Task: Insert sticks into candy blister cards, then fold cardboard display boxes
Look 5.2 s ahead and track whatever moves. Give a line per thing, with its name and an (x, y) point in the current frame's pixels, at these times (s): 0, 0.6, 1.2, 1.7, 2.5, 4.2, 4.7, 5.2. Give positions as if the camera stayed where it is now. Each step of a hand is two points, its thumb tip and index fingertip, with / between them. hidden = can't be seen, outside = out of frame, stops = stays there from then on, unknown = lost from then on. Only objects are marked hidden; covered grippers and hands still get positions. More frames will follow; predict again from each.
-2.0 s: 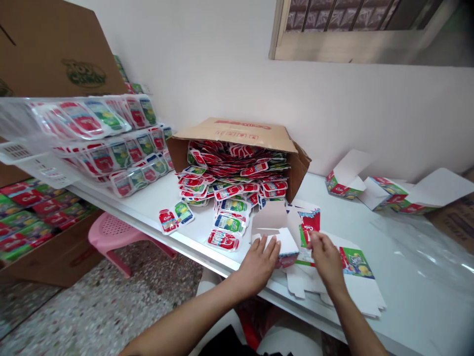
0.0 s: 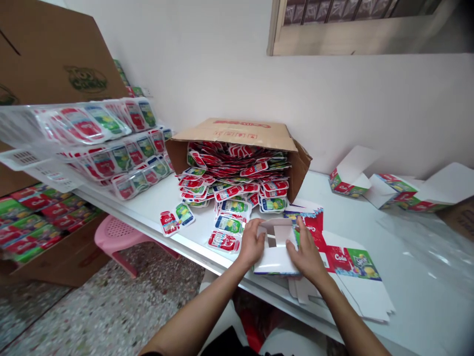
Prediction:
red, green and white cardboard display box: (276, 249) (277, 253) (277, 254) (276, 255) (278, 259) (278, 262) (280, 273) hidden
left hand: (262, 235)/(266, 222) (270, 260)/(252, 230) (273, 269)/(255, 231) (273, 268)/(252, 234) (263, 270)/(252, 259) (262, 273)/(250, 257) (259, 291)/(245, 265) (251, 262)/(244, 242)
right hand: (291, 238)/(295, 218) (279, 249)/(276, 231) (278, 245)/(277, 227) (276, 247)/(273, 227) (276, 245)/(275, 227) (278, 246)/(278, 224) (294, 245)/(291, 236) unknown

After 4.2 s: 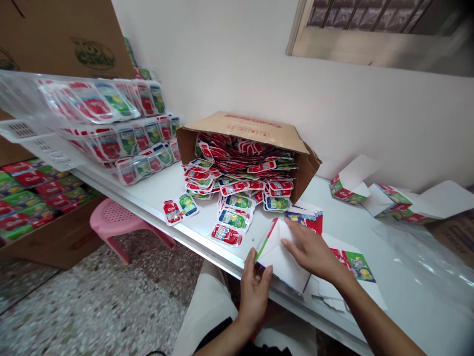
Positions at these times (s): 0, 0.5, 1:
red, green and white cardboard display box: (284, 257) (285, 267) hidden
left hand: (268, 266)/(255, 250) (265, 283)/(250, 258) (257, 255)/(251, 236)
right hand: (285, 242)/(284, 221) (301, 242)/(296, 234) unknown

